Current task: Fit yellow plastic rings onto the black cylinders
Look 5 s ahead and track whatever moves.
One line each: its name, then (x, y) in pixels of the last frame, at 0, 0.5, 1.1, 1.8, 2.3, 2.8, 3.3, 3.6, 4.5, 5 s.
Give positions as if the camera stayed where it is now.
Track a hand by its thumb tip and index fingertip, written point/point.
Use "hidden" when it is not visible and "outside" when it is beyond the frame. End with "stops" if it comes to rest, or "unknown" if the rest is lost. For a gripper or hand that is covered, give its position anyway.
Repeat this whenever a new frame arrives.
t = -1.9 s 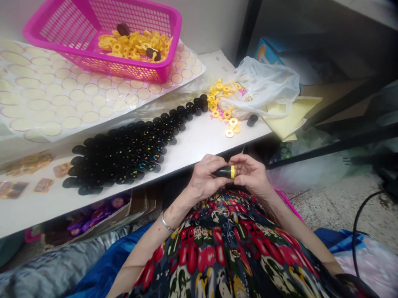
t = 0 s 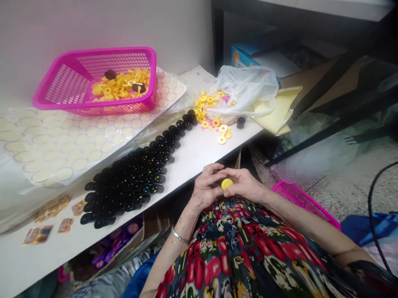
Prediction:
yellow plastic ring: (222, 140) (222, 140) (222, 140) hidden hidden hidden hidden hidden (215, 140) (209, 143)
left hand: (228, 192)/(227, 176) (208, 164)/(208, 159) (188, 125)/(185, 125) (200, 143)/(194, 140) (202, 149)/(198, 145) stops
right hand: (223, 193)/(215, 179) (221, 183)/(219, 176) (222, 184)/(218, 184) (203, 129)/(201, 131) (204, 132)/(203, 134) (205, 140)/(204, 142) (196, 141)/(196, 145) (196, 142)/(198, 146) (222, 141)/(218, 139) (211, 147)/(211, 142)

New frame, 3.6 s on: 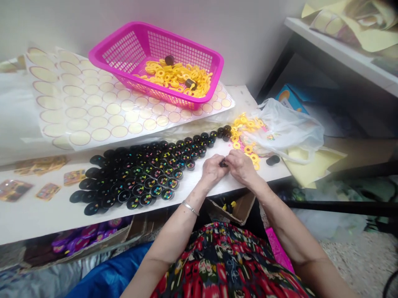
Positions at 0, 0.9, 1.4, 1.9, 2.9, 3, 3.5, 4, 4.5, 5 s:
yellow plastic ring: hidden (246, 166) (240, 167) (229, 162) (228, 163) (230, 160) (228, 165) (228, 163) (228, 164) (230, 168)
left hand: (227, 166)/(227, 165) (227, 168)/(227, 163) (228, 168)/(227, 162) (228, 167)/(225, 165) (226, 158)/(227, 163) (227, 158)/(227, 163) (227, 158)/(229, 160) (227, 158)/(227, 162) (227, 155)/(225, 163) (236, 176)/(230, 168)
right hand: (227, 161)/(226, 165) (251, 170)/(246, 165) (238, 172)/(239, 166) (227, 166)/(227, 161) (225, 166)/(225, 162) (227, 162)/(225, 161) (225, 156)/(225, 162) (227, 157)/(226, 163) (226, 158)/(225, 161) (242, 170)/(234, 167)

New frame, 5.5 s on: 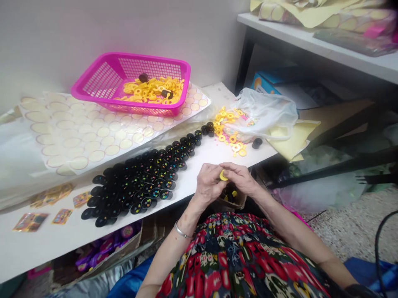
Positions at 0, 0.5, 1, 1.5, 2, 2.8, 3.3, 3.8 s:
black cylinder: (222, 177) (231, 183) (231, 189) hidden hidden hidden hidden hidden
yellow plastic ring: (223, 175) (232, 180) (233, 189) hidden hidden hidden hidden hidden
black cylinder: hidden hidden hidden hidden (210, 136) (209, 159) stops
left hand: (228, 178)/(228, 175) (232, 186)/(232, 185) (224, 182)/(228, 176) (213, 133)/(210, 130) (212, 139)/(212, 135) (212, 163)/(209, 156) (213, 164)/(210, 158) (214, 162)/(212, 160)
right hand: (224, 174)/(219, 167) (229, 188)/(227, 175) (229, 196)/(223, 186) (228, 200)/(224, 200) (226, 152)/(224, 156) (217, 155)/(215, 156) (218, 157)/(217, 160) (211, 157)/(211, 160)

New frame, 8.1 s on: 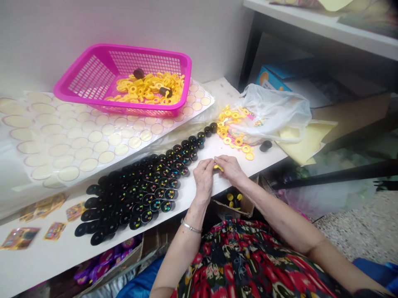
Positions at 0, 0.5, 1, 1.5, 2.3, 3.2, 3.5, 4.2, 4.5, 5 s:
black cylinder: (216, 170) (216, 172) (215, 166) (218, 174) (260, 222) (253, 217) (248, 217) hidden hidden hidden
yellow plastic ring: (218, 167) (217, 169) (217, 163) (220, 169) (261, 219) (254, 214) (250, 215) hidden hidden hidden
black cylinder: hidden hidden hidden hidden hidden hidden hidden hidden (203, 155) (219, 166)
left hand: (213, 162)/(216, 161) (214, 163)/(216, 162) (218, 157)/(214, 164) (226, 187)/(223, 169) (263, 221)/(268, 214) (252, 216)/(257, 215) (250, 216)/(254, 216) (197, 156)/(193, 155) (205, 159)/(203, 155) (225, 170)/(222, 162)
right hand: (214, 158)/(213, 163) (213, 162)/(214, 165) (211, 169)/(215, 164) (215, 174)/(220, 172) (268, 244)/(257, 205) (249, 223)/(242, 206) (246, 227)/(237, 211) (232, 203)/(226, 198) (240, 205)/(235, 203) (242, 149)/(239, 151)

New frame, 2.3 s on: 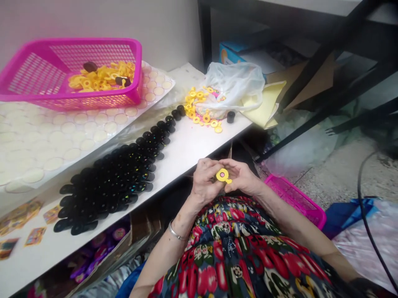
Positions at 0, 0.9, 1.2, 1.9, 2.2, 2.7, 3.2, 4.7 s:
black cylinder: hidden hidden hidden hidden (169, 135) (189, 143) stops
left hand: (225, 177)/(227, 169) (218, 176)/(223, 175) (217, 178)/(221, 177) (166, 138)/(163, 138) (172, 138)/(170, 135) (194, 146)/(190, 139) (196, 147)/(193, 141) (196, 146)/(195, 142)
right hand: (226, 191)/(219, 164) (213, 180)/(208, 170) (210, 185)/(204, 176) (213, 178)/(208, 176) (218, 177)/(215, 177) (208, 124)/(207, 128) (205, 133)/(204, 135) (190, 141)/(190, 145)

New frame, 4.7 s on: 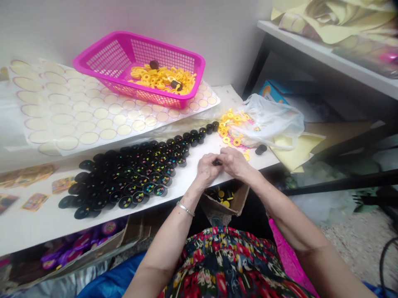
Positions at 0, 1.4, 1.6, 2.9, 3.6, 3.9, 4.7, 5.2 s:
black cylinder: (217, 161) (218, 161) (218, 162) (220, 164) (222, 167) (221, 167) (234, 187) (233, 195)
yellow plastic ring: hidden hidden (249, 156) (224, 161) (223, 164) (222, 165) (235, 184) (236, 195)
left hand: (222, 166)/(222, 162) (223, 168)/(221, 160) (222, 169)/(220, 161) (220, 156)/(220, 164) (223, 156)/(222, 165) (222, 156)/(220, 165) (241, 196)/(241, 186) (238, 203)/(241, 197)
right hand: (220, 160)/(216, 162) (245, 157)/(250, 159) (246, 157)/(250, 159) (220, 164)/(218, 162) (223, 154)/(221, 162) (222, 155)/(222, 162) (235, 167)/(231, 176) (240, 206)/(228, 186)

